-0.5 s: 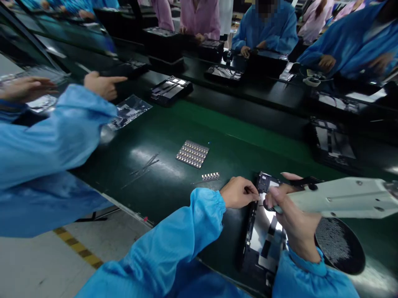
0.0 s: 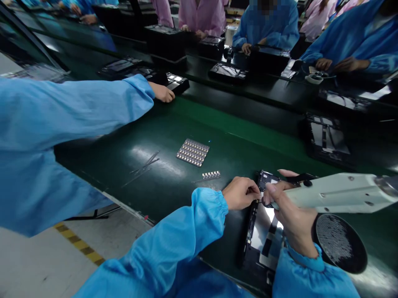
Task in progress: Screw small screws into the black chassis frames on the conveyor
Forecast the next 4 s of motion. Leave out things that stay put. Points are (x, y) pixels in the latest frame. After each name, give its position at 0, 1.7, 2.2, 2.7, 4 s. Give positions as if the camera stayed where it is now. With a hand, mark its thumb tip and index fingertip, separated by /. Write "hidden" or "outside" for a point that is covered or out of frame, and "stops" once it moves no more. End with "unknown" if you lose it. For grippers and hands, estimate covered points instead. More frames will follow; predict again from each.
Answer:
white electric screwdriver: (333, 194) hidden outside outside (318, 187)
narrow strip of small metal parts: (211, 175) (219, 186) (224, 184) (233, 186) (233, 186)
left hand: (259, 197)/(260, 198) (213, 184)/(210, 181) (219, 185)/(210, 185) (234, 199)/(232, 192) (246, 192)/(246, 190)

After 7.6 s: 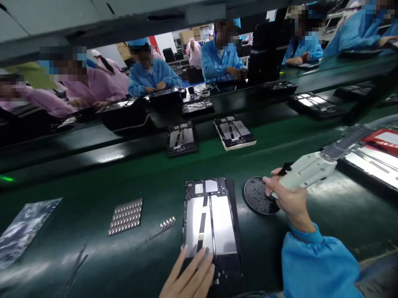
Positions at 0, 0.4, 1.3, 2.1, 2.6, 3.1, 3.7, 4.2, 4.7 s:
white electric screwdriver: (305, 172) (293, 173) (281, 197) (198, 186) (195, 189) (209, 185) (291, 174) (280, 175) (248, 178)
black chassis frame: (210, 230) (217, 227) (223, 232) stops
left hand: (212, 290)/(218, 271) (260, 280)/(250, 253) (178, 231)/(183, 229) (199, 215)/(195, 208) (195, 212)/(195, 206) (168, 227)/(164, 221) (168, 227)/(165, 231) (158, 233)/(157, 231) (194, 235)/(197, 232)
right hand: (265, 176)/(275, 174) (260, 176)/(265, 169) (247, 187)/(254, 175) (170, 205)/(176, 189) (170, 208)/(177, 197) (176, 204)/(179, 185) (254, 180)/(263, 176) (250, 181)/(255, 182) unknown

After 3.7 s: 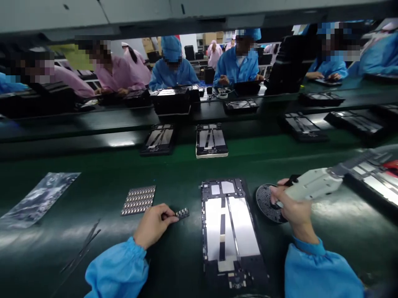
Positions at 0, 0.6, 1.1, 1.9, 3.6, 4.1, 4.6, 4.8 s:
white electric screwdriver: (312, 185) (300, 185) (268, 182) (213, 178) (223, 191) (229, 189) (235, 187) (271, 182)
black chassis frame on white pad: (211, 139) (211, 139) (211, 139) (211, 139) (171, 140) (166, 133) (161, 160) (204, 204)
left hand: (178, 217)/(174, 220) (171, 220)/(168, 219) (202, 229)/(205, 227) (185, 221)/(190, 216) (153, 156)/(165, 147) (149, 143)/(154, 138) (131, 176)/(139, 167) (168, 216)/(180, 206)
right hand: (271, 186)/(280, 184) (267, 186)/(272, 188) unknown

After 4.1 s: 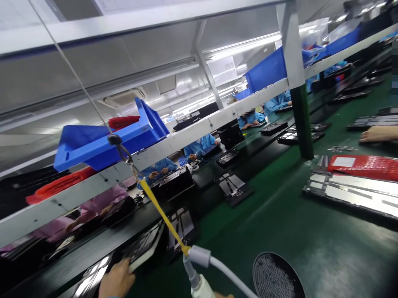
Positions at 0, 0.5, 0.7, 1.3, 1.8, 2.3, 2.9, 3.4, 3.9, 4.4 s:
white electric screwdriver: outside (223, 293) (246, 263) (266, 234) (263, 238) (263, 237) (204, 292) (194, 295) outside (256, 272)
black chassis frame on white pad: (144, 246) outside outside outside outside stops
left hand: (122, 276)/(130, 261) outside outside outside outside outside outside outside outside outside

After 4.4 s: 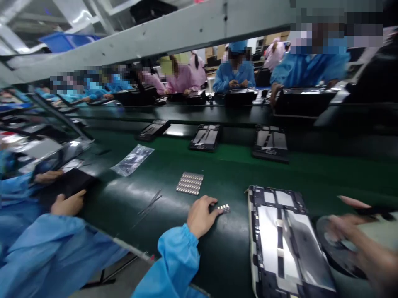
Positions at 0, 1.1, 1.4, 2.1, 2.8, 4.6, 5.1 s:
white electric screwdriver: (382, 236) (378, 214) outside (304, 188) (282, 181) (274, 206) (268, 195)
black chassis frame: (271, 142) (271, 142) (271, 142) (271, 142) (271, 142) (226, 130) (217, 132)
left hand: (217, 209)/(216, 204) (219, 201)/(211, 198) (237, 217)/(237, 211) (229, 201)/(231, 197) (225, 202)/(230, 201) (217, 147)/(222, 146) (206, 131)/(204, 130)
right hand: (329, 209)/(339, 211) (326, 202)/(332, 210) (331, 205)/(345, 201) (260, 189)/(266, 180) (248, 186)/(255, 177) (257, 208)/(260, 196) (260, 206)/(263, 196)

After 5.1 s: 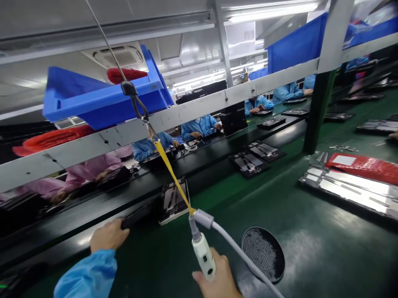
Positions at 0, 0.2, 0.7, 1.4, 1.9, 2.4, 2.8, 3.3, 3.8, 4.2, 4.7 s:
white electric screwdriver: (203, 256) (201, 258) (264, 217) (264, 216) (274, 221) (213, 254) (183, 252) (182, 257) (193, 251) (265, 215) (255, 217)
black chassis frame: (140, 215) (124, 222) outside outside stops
left hand: (121, 226)/(122, 224) (103, 228)/(104, 227) outside outside outside outside (199, 297)/(194, 286) (192, 290)/(191, 287) outside outside outside
right hand: (199, 281)/(200, 262) (200, 279)/(198, 267) (237, 232)/(246, 227) (243, 225)/(248, 218) (241, 228)/(251, 232) (181, 284)/(188, 259) (159, 284)/(167, 260) (159, 289)/(168, 271) (162, 283)/(171, 253) (237, 231)/(248, 224) (234, 230)/(239, 222)

